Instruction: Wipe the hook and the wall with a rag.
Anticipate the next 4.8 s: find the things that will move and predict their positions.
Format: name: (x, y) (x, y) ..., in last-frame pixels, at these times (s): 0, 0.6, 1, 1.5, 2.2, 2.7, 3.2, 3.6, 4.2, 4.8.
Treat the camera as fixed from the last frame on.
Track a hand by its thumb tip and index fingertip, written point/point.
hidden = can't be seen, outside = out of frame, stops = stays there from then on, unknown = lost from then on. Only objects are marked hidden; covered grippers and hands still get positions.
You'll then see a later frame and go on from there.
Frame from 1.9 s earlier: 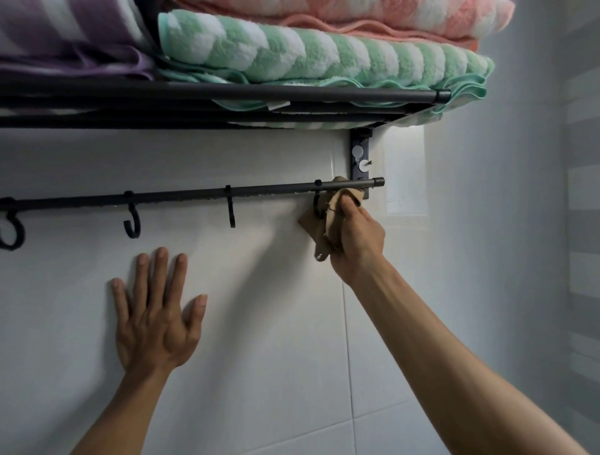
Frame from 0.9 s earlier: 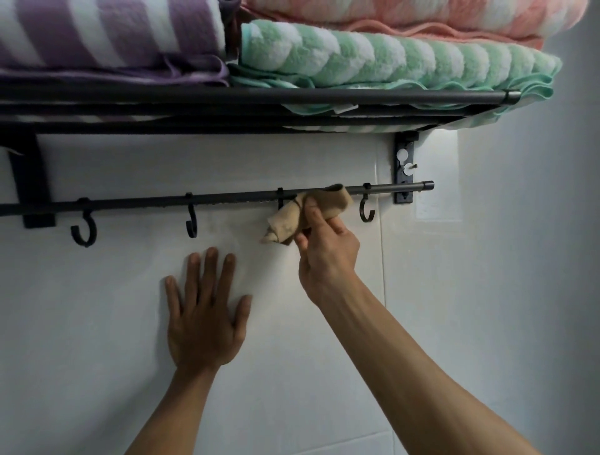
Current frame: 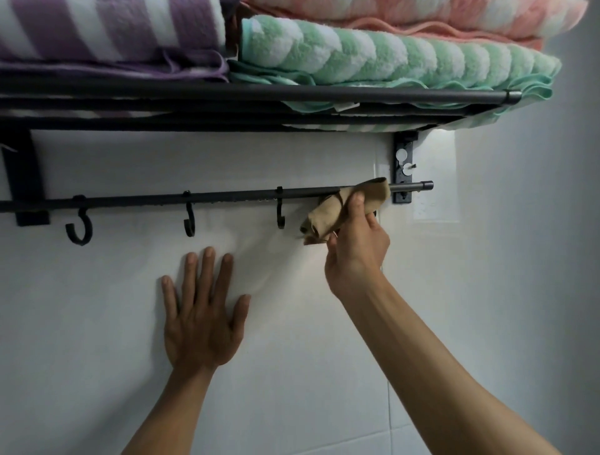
tan cleaning rag: (342, 208) (337, 227) (311, 213) (323, 217) (256, 269) (238, 208) (231, 212) (224, 213) (227, 214) (240, 220)
left hand: (242, 297)/(219, 256) (242, 297)/(219, 258) (240, 295)/(219, 256) (241, 296)/(220, 256) (238, 298)/(220, 256) (240, 317)/(219, 259) (241, 303)/(220, 255) (242, 302)/(218, 254) (227, 295)/(219, 255) (103, 315)/(87, 277)
right hand: (350, 193)/(338, 194) (351, 208)/(338, 212) (322, 193)/(307, 192) (338, 207)/(321, 202) (270, 262)/(256, 243) (234, 202)/(230, 199) (225, 202)/(225, 209) (217, 203)/(221, 213) (219, 200)/(218, 208) (260, 199)/(240, 202)

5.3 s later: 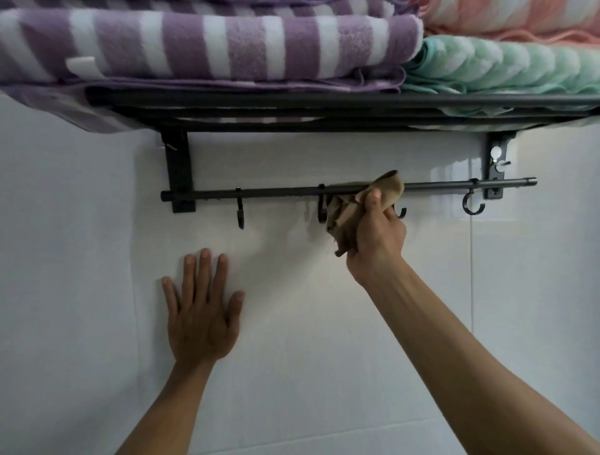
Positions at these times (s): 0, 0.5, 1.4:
tan cleaning rag: (359, 208) (354, 235) (243, 216)
right hand: (370, 191)/(355, 196) (377, 216)/(356, 215) (244, 204)/(232, 205)

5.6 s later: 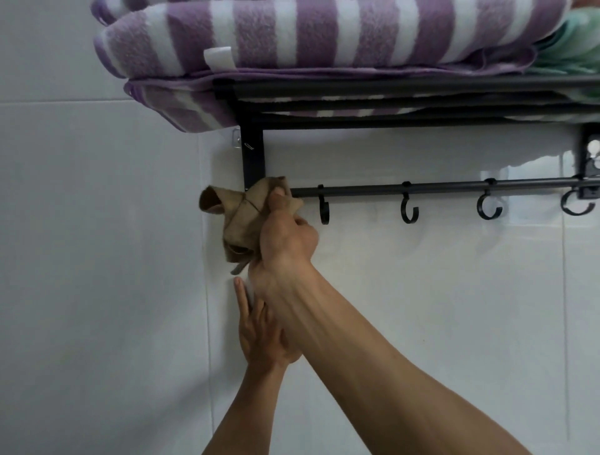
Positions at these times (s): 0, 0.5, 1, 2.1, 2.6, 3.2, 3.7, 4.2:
tan cleaning rag: hidden hidden (391, 317) (524, 248) (367, 241) (306, 301) (329, 323) (464, 306)

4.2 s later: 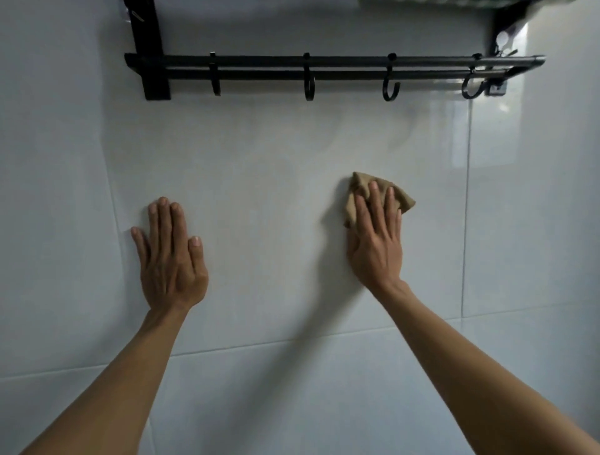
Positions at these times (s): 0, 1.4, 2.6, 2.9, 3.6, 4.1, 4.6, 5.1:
tan cleaning rag: (376, 200) (218, 296) (301, 386) outside hidden outside outside outside
left hand: (189, 237)/(166, 206) (166, 279)/(165, 240) (265, 292)/(269, 334) (530, 350)/(496, 394) outside outside outside outside
right hand: (358, 223)/(364, 193) (211, 323)/(195, 289) (329, 341)/(312, 360) (544, 387)/(536, 412) unknown

